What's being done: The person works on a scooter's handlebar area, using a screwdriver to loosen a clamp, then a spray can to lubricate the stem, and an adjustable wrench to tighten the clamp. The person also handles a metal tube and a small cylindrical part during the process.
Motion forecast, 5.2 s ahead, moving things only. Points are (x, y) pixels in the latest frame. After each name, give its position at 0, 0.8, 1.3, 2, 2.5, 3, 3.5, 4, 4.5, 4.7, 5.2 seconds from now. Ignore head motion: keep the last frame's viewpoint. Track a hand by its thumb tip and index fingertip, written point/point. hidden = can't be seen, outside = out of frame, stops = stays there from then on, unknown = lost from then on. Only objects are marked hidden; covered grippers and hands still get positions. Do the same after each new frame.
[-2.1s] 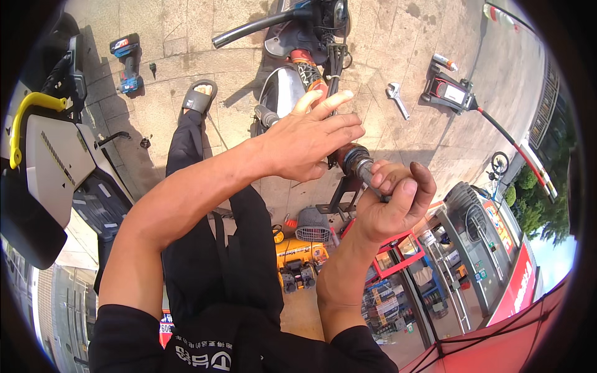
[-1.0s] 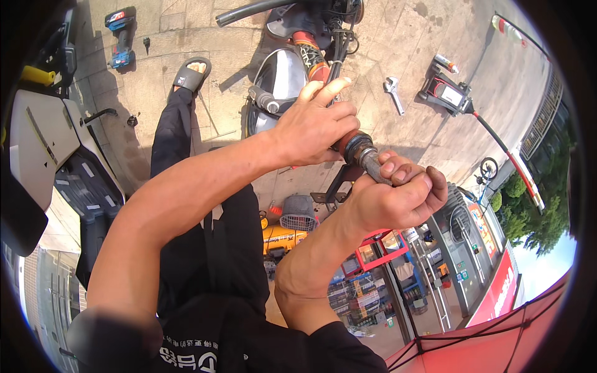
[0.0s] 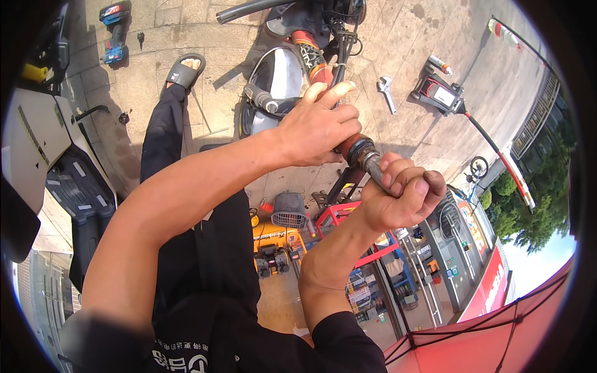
rusty metal handlebar stem: (381, 174) (381, 177) (382, 177) (382, 178) (382, 178) (383, 179) (381, 177) (383, 178) (391, 186) stops
right hand: (424, 179)/(433, 172) (434, 184)/(438, 176) (434, 182)/(442, 173) (433, 185)/(439, 175) (432, 183)/(438, 176) (435, 187)/(439, 178) (431, 184)/(433, 176) (429, 180)/(434, 172) (434, 187)/(437, 178) stops

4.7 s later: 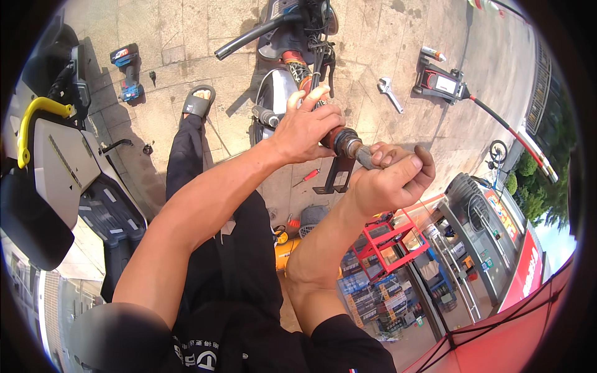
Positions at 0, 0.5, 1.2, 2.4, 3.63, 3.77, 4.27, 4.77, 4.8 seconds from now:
rusty metal handlebar stem: (369, 160) (371, 161) (375, 164) (376, 162) (382, 163) (378, 164) (445, 208) (389, 194) (387, 195)
left hand: (325, 151)/(342, 123) (326, 150)/(342, 122) (323, 147)/(343, 121) (323, 148)/(343, 122) (322, 147)/(342, 122) (322, 147)/(342, 122) (325, 151)/(339, 122) (302, 170)/(304, 139) (304, 176)/(306, 152)
right hand: (413, 155)/(415, 148) (415, 153)/(415, 144) (421, 160)/(421, 152) (427, 165)/(425, 158) (417, 166)/(418, 153) (425, 162)/(426, 154) (501, 247)/(512, 236) (447, 205)/(451, 203) (445, 206)/(449, 204)

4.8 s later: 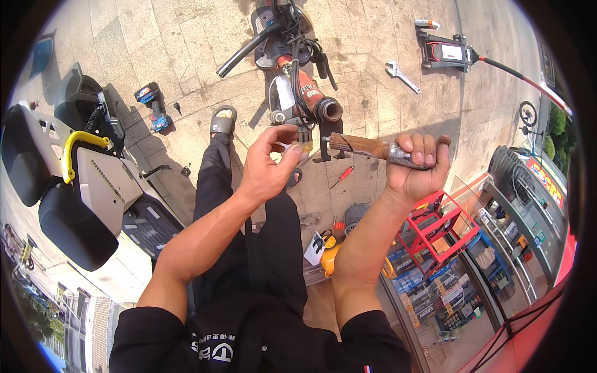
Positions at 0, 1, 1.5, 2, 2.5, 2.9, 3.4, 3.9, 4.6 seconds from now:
rusty metal handlebar stem: (382, 150) (394, 259) (361, 229) (358, 201) (375, 187) (382, 190) stops
dark metal socket tube: hidden (387, 205) (387, 205) (387, 205) (387, 205) (387, 204) (403, 201) (422, 213) (371, 110)
left hand: (299, 150)/(297, 129) (373, 233)/(373, 225) (365, 213)/(360, 208) (335, 209)/(328, 205) (420, 204)/(413, 195) (434, 182)/(427, 174) (397, 160)/(389, 156) (316, 225)/(308, 221) (261, 209)/(263, 211)
right hand: (447, 147)/(449, 142) (400, 260)/(389, 249) (350, 236)/(350, 224) (350, 201)/(350, 197) (369, 185)/(368, 182) (388, 199)/(388, 205) (405, 211)/(403, 209) (430, 227)/(430, 219) (395, 118)/(400, 92)

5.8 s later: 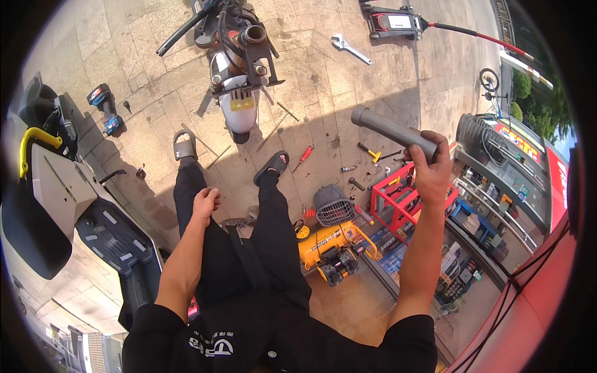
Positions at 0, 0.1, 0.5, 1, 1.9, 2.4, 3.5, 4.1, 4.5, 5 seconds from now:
dark metal socket tube: (395, 131) (385, 172) (351, 194) (351, 180) stops
dark metal socket tube: (356, 184) (356, 184) (356, 184) (356, 184) (385, 188) (384, 90) (396, 84) (355, 186) (361, 184) (357, 181)
left hand: (216, 190)/(217, 190) (218, 188)/(219, 188) (300, 210)/(296, 212) (322, 205)/(316, 205) (319, 207)/(313, 207) (245, 198)/(242, 200) (236, 202)/(236, 203) (314, 220)/(309, 224) (318, 215)/(315, 219) (320, 213)/(317, 220)
right hand: (410, 147)/(418, 136) (391, 182)/(399, 176) (346, 191)/(350, 193) (350, 181)/(351, 185) (396, 196)/(392, 189) (418, 105)/(413, 98) (419, 102)/(421, 96) (358, 188)/(361, 192) (363, 186)/(365, 189) (363, 186)/(366, 188)

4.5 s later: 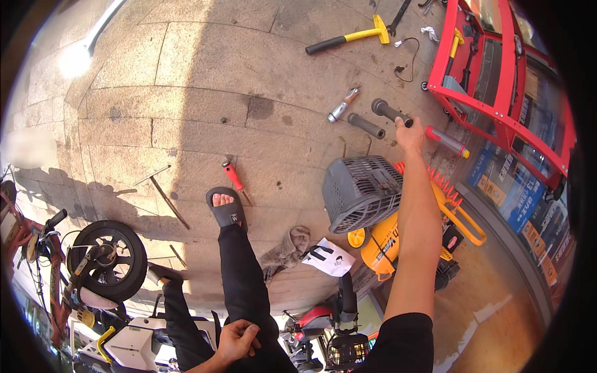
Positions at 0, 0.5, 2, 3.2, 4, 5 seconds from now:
dark metal socket tube: (392, 113) (379, 113) (378, 113) (378, 113) (378, 113) hidden
left hand: (255, 328)/(258, 332) (260, 321)/(264, 330) (138, 345)/(139, 337) (145, 338)/(138, 332) (107, 364)/(107, 347) (41, 268)/(54, 263)
right hand: (398, 118)/(409, 116) (398, 117)/(410, 113) (206, 334)/(208, 324) (411, 206)/(408, 195) (355, 131)/(351, 132) unknown

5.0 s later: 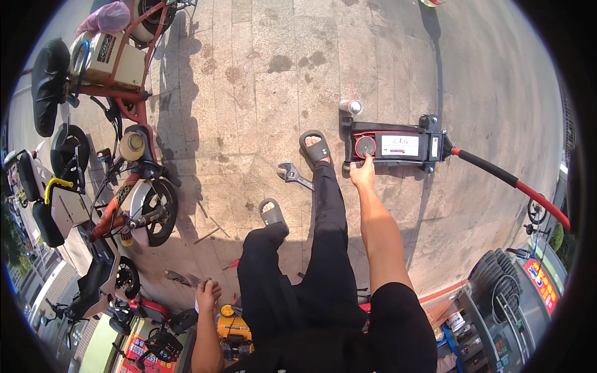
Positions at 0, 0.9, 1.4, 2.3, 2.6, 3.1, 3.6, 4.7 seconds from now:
spray can with red straw: (351, 106) (283, 177) (190, 170) (174, 175) (169, 177) (172, 182) hidden (178, 183)
left hand: (211, 280)/(212, 278) (257, 195)/(216, 190) (147, 250)/(134, 237) (202, 282)/(208, 279) (182, 283)/(187, 280) (195, 285)/(200, 282) (190, 284)/(194, 282) (189, 285)/(194, 283)
right hand: (352, 164)/(366, 154) (241, 195)/(212, 162) (118, 255)/(89, 247) unknown

